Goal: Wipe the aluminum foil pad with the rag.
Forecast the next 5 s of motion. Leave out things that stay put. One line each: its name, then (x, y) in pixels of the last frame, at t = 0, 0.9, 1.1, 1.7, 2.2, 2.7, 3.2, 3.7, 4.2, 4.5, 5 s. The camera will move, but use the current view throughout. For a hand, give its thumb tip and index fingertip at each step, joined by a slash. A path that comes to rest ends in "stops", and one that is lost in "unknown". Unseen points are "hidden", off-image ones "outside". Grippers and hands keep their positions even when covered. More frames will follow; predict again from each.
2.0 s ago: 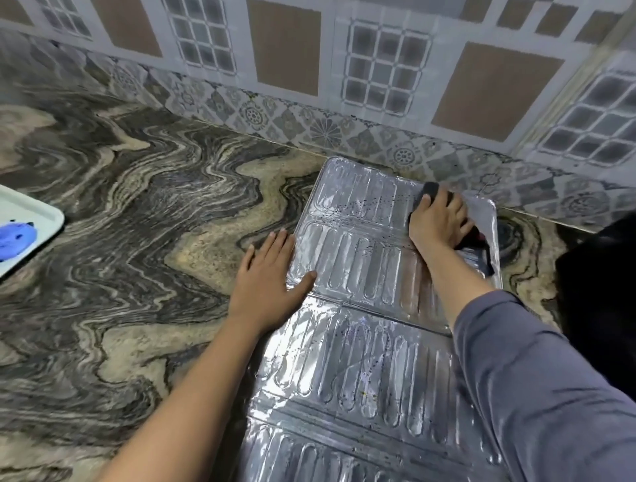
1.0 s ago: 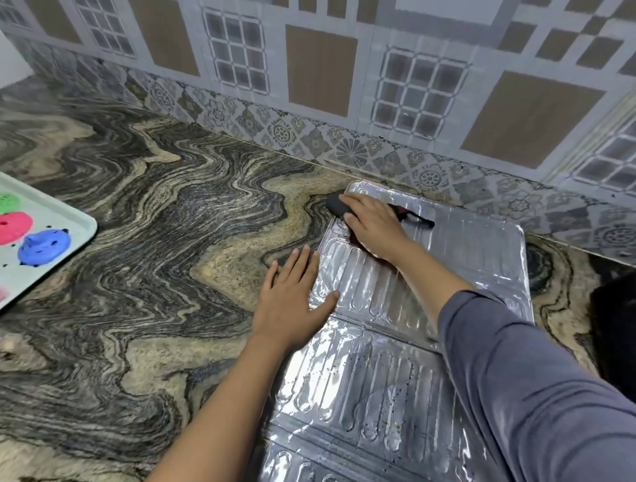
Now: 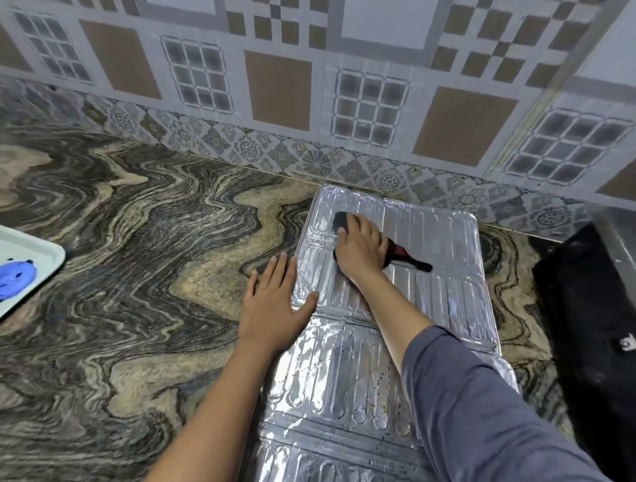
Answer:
black and red rag: (373, 244) (468, 295) (468, 296) (469, 302) (377, 272) (353, 282) (462, 309) (482, 314) (380, 280) (378, 299) (475, 312)
left hand: (315, 288)/(291, 251) (318, 290)/(293, 253) (323, 294)/(294, 256) (306, 343)/(282, 281) (298, 328)/(278, 281) (299, 329)/(280, 281) (300, 332)/(281, 283) (299, 330)/(281, 283) (300, 333)/(282, 282) stops
right hand: (342, 226)/(348, 211) (441, 276)/(448, 259) (434, 280)/(444, 260) (435, 290)/(451, 268) (345, 268)/(355, 245) (351, 296)/(336, 272) (445, 316)/(443, 288) (471, 318)/(471, 292) (364, 287)/(359, 264) (377, 313)/(359, 291) (470, 322)/(462, 293)

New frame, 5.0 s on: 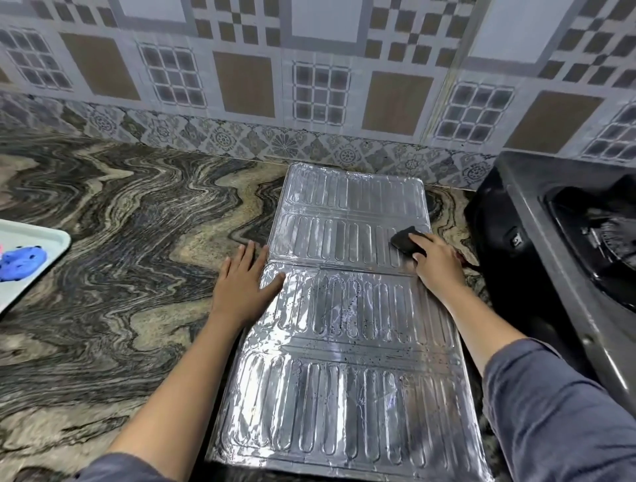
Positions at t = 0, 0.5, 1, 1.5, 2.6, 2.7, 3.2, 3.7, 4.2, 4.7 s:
black and red rag: (421, 246) (425, 244) (444, 205) (447, 227) (435, 341) (434, 345) (434, 363) (396, 344) (351, 324) (335, 323)
folding aluminum foil pad: (350, 271) (352, 271) (364, 282) (366, 315) (351, 320) (353, 321) (358, 315) stops
left hand: (285, 274)/(266, 242) (284, 272)/(265, 244) (268, 314)/(252, 281) (254, 412)/(230, 372) (261, 425)/(231, 364) (262, 431)/(232, 365) (262, 425)/(232, 363) (261, 428)/(231, 364) (262, 427)/(233, 362) (251, 434)/(224, 376)
right hand: (418, 255)/(411, 235) (428, 252)/(419, 233) (445, 215)/(437, 191) (456, 252)/(448, 214) (410, 327)/(412, 305) (411, 328)/(415, 306) (406, 336)/(408, 310) (368, 320)/(378, 296) (321, 310)/(329, 283) (306, 309)/(315, 282)

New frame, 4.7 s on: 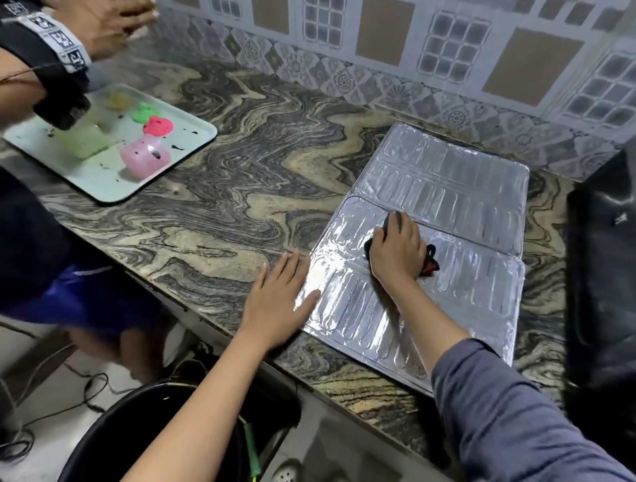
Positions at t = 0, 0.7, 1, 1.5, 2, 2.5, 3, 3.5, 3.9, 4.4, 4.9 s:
black and red rag: (401, 248) (402, 272) (473, 326) (454, 345) (428, 324) (363, 290) (474, 375) (413, 361) (397, 347) (361, 323) (474, 383)
left hand: (319, 289)/(307, 249) (317, 288)/(308, 251) (318, 289)/(307, 252) (318, 289)/(306, 253) (305, 300)/(301, 259) (301, 297)/(300, 261) (302, 298)/(300, 261) (304, 299)/(300, 262) (285, 307)/(292, 274) stops
right hand: (381, 228)/(395, 211) (377, 263)/(373, 240) (450, 298)/(462, 276) (419, 306)/(444, 287) (393, 292)/(409, 267) (318, 283)/(321, 252) (436, 340)/(450, 310) (374, 323)/(396, 295) (365, 314)/(387, 288) (320, 330)/(312, 297) (431, 357)/(441, 324)

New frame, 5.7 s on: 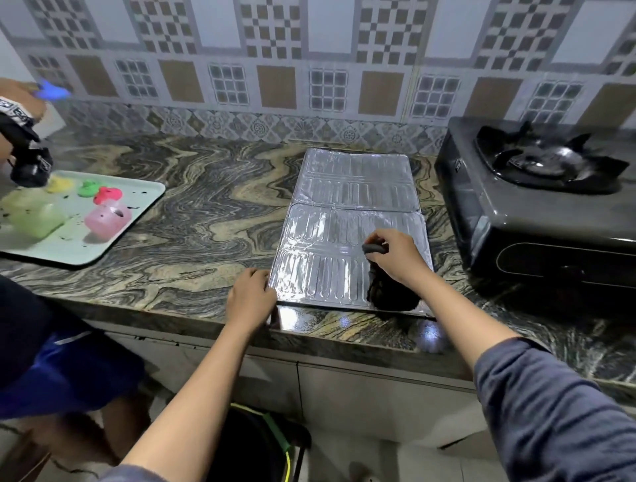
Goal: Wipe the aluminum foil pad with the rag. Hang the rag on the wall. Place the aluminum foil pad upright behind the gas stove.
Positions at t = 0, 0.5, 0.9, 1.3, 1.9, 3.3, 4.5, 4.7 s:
black and red rag: (391, 280) (351, 206) (381, 181) (417, 83) outside outside outside outside
folding aluminum foil pad: (356, 214) (354, 234) stops
left hand: (270, 286)/(266, 270) (331, 209)/(335, 195) (362, 159)/(371, 141) (410, 44)/(415, 31) outside outside (314, 73)/(304, 66) (302, 161)/(291, 161)
right hand: (369, 255)/(365, 248) (354, 165)/(347, 148) (414, 135)/(413, 118) (466, 28)/(469, 15) outside outside (338, 54)/(328, 48) (311, 137)/(303, 135)

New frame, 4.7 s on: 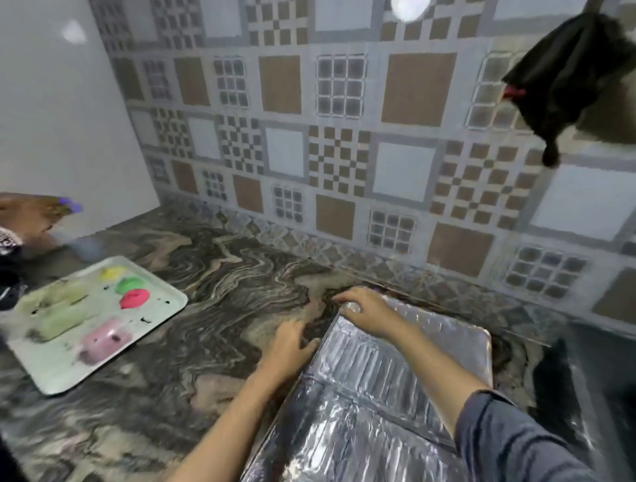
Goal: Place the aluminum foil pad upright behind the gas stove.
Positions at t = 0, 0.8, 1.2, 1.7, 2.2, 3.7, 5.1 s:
folding aluminum foil pad: (378, 412) (400, 428) (386, 392) (341, 306) (344, 294) (359, 260) (467, 246)
left hand: (322, 335)/(313, 323) (309, 385)/(305, 379) (302, 331)/(299, 325) (304, 236)/(307, 231) (286, 280)/(282, 282) (241, 259)/(236, 221) (336, 247)/(356, 201)
right hand: (341, 305)/(335, 296) (319, 366)/(318, 362) (311, 314)/(312, 308) (336, 216)/(330, 214) (363, 217)/(357, 217) (365, 200)/(346, 185) (507, 169)/(488, 159)

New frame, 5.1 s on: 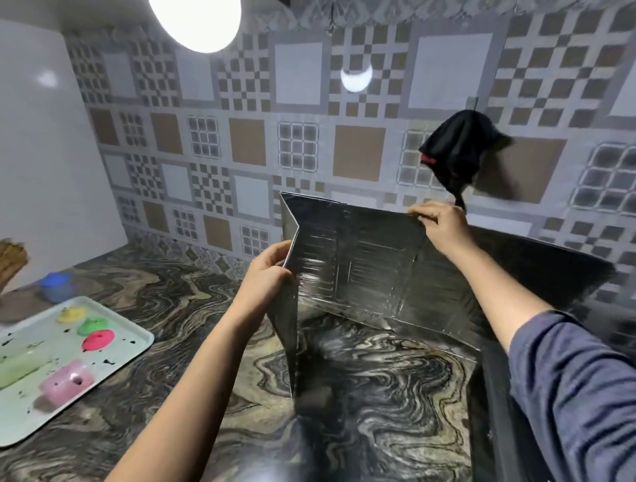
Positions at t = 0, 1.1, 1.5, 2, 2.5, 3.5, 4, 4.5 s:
folding aluminum foil pad: (405, 278) (373, 290) (370, 285) (399, 284) (480, 300) (597, 323) (611, 325) outside
left hand: (288, 285)/(304, 247) (294, 258)/(278, 237) (286, 252)/(268, 237) (299, 264)/(309, 233) (365, 271)/(376, 239) (484, 269)/(476, 248) (492, 275)/(501, 251) (507, 275)/(513, 260)
right hand: (423, 219)/(410, 211) (365, 240)/(345, 231) (363, 236)/(341, 227) (389, 232)/(380, 227) (467, 242)/(460, 241) (569, 263)/(562, 263) (585, 262)/(568, 255) (610, 268)/(603, 262)

